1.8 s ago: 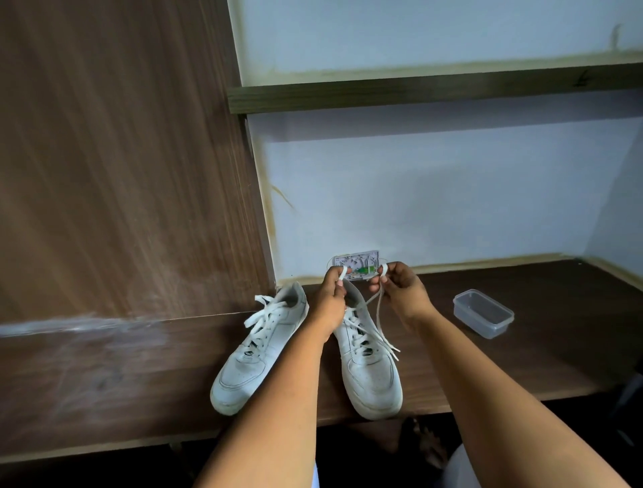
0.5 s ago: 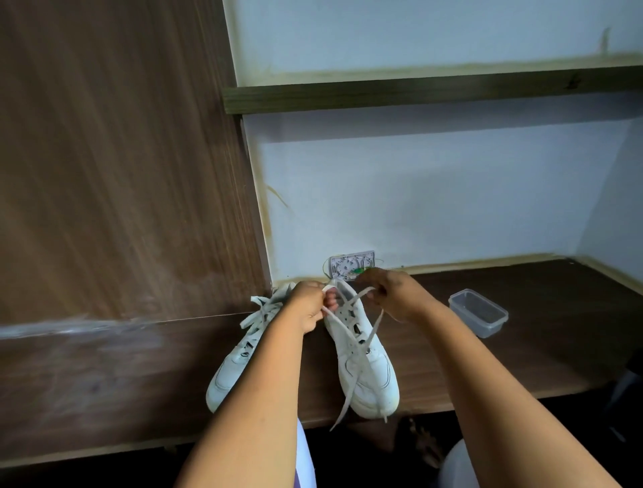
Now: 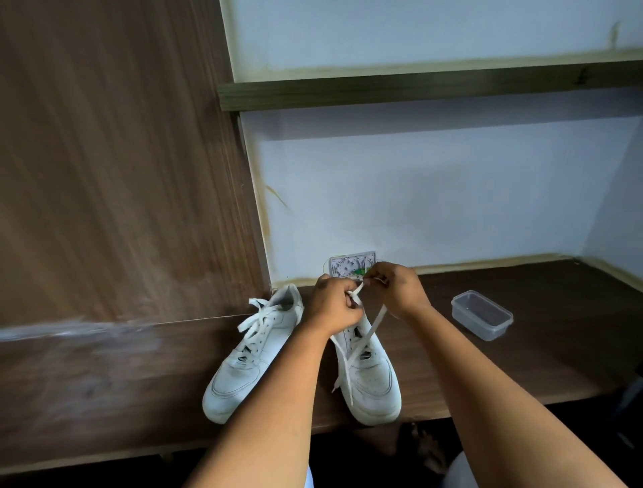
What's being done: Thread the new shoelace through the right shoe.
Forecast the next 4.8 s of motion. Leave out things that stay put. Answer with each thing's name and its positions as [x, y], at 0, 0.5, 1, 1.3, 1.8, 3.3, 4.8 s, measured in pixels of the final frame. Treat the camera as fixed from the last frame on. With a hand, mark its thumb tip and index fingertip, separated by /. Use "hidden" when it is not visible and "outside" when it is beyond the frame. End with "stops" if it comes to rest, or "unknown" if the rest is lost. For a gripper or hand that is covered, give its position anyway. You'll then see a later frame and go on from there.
left hand: [353, 306]/[359, 304] [345, 294]/[346, 301] [350, 305]/[350, 299] [356, 303]/[355, 300] [331, 319]/[328, 317] [346, 312]/[352, 308] [347, 311]/[346, 310]
right hand: [369, 284]/[366, 282] [373, 303]/[364, 292] [358, 315]/[364, 306] [356, 306]/[368, 313] [392, 343]/[395, 344] [382, 299]/[378, 282] [352, 307]/[359, 295]

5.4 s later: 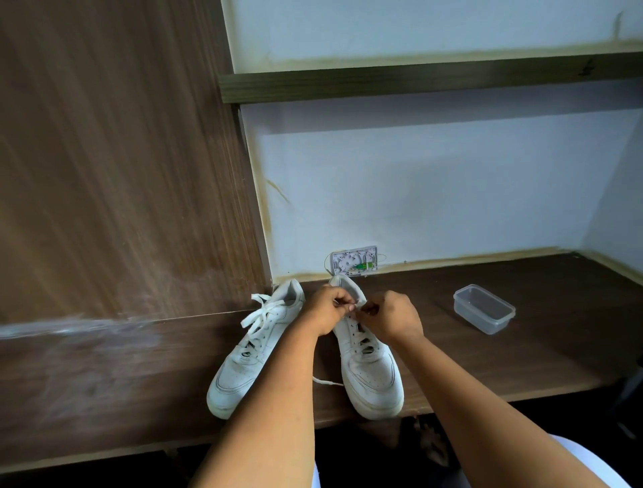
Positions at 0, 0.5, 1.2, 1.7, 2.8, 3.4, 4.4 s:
white sneaker: [368, 356] [368, 358] [367, 356] [369, 357] [362, 371] [366, 357] [367, 359]
right hand: [352, 311]/[374, 319] [353, 312]/[366, 299] [353, 318]/[358, 305] [350, 320]/[356, 309] [341, 338]/[350, 326] [363, 319]/[377, 326] [360, 325]/[374, 335]

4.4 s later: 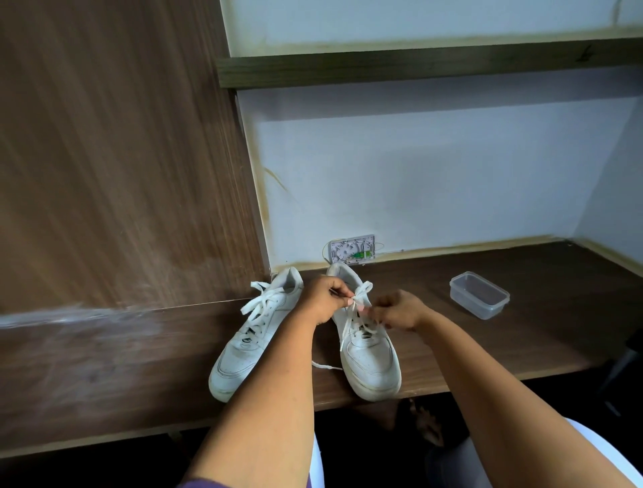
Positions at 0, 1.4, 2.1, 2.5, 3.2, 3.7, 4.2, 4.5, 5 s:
white shoelace: [359, 312] [357, 312] [352, 301] [359, 301] [361, 302] [361, 302] [359, 304] [361, 304] [357, 307]
left hand: [349, 303]/[350, 298] [324, 314]/[311, 294] [336, 263]/[343, 262] [339, 284]/[342, 284] [347, 295]/[353, 292] [342, 294]/[353, 294] [347, 298]/[351, 302] [349, 297]/[351, 302] [339, 319]/[334, 316]
right hand: [359, 311]/[373, 320] [359, 288]/[355, 287] [318, 338]/[322, 348] [372, 265]/[374, 258] [364, 287]/[364, 275] [361, 292]/[364, 279] [356, 294]/[362, 286] [357, 295]/[357, 289] [361, 294]/[354, 288]

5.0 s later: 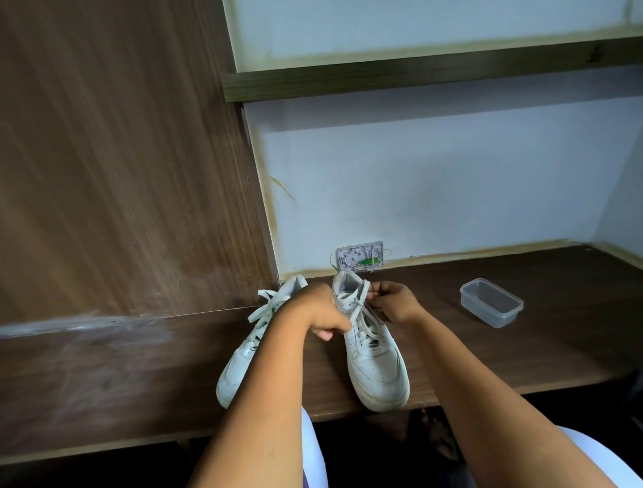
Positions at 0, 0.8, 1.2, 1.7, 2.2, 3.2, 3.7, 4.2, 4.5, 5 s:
left hand: [345, 328]/[339, 325] [337, 368]/[334, 368] [337, 300]/[337, 301] [356, 303]/[361, 294] [353, 298]/[358, 301] [356, 291]/[355, 292] [355, 285]/[353, 286] [348, 266]/[344, 272] [350, 292]/[348, 295] [362, 304]/[355, 300]
right hand: [367, 302]/[360, 297] [375, 282]/[375, 276] [354, 296]/[343, 288] [364, 302]/[365, 307] [365, 309]/[365, 317] [365, 305]/[372, 294] [362, 314]/[365, 309] [362, 315]/[370, 309] [372, 304]/[369, 302] [365, 309]/[367, 306]

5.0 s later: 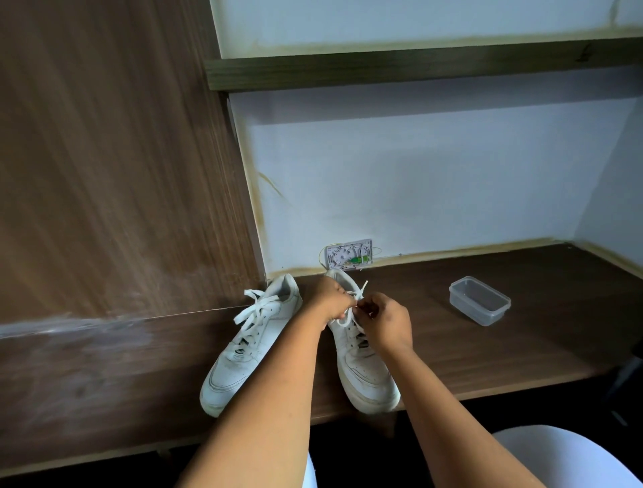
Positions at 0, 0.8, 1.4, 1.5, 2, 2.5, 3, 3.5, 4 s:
white sneaker: [363, 352] [363, 355] [351, 339] [349, 337] [336, 318] [320, 289] [353, 344] [350, 343] [399, 347]
white sneaker: [248, 344] [248, 344] [262, 356] [274, 355] [294, 350] [322, 344] [300, 319] [294, 361] [346, 362]
left hand: [353, 304]/[345, 300] [344, 287]/[336, 285] [287, 386]/[240, 357] [308, 375]/[248, 355] [285, 326]/[285, 278] [312, 324]/[306, 304] [322, 338]/[311, 319] [330, 380]/[321, 360] [355, 352]/[363, 328]
right hand: [356, 309]/[357, 306] [357, 315]/[364, 310] [335, 388]/[369, 322] [332, 383]/[366, 322] [294, 341]/[360, 296] [353, 355]/[338, 277] [360, 302]/[362, 297] [344, 390]/[350, 355] [391, 386]/[392, 335]

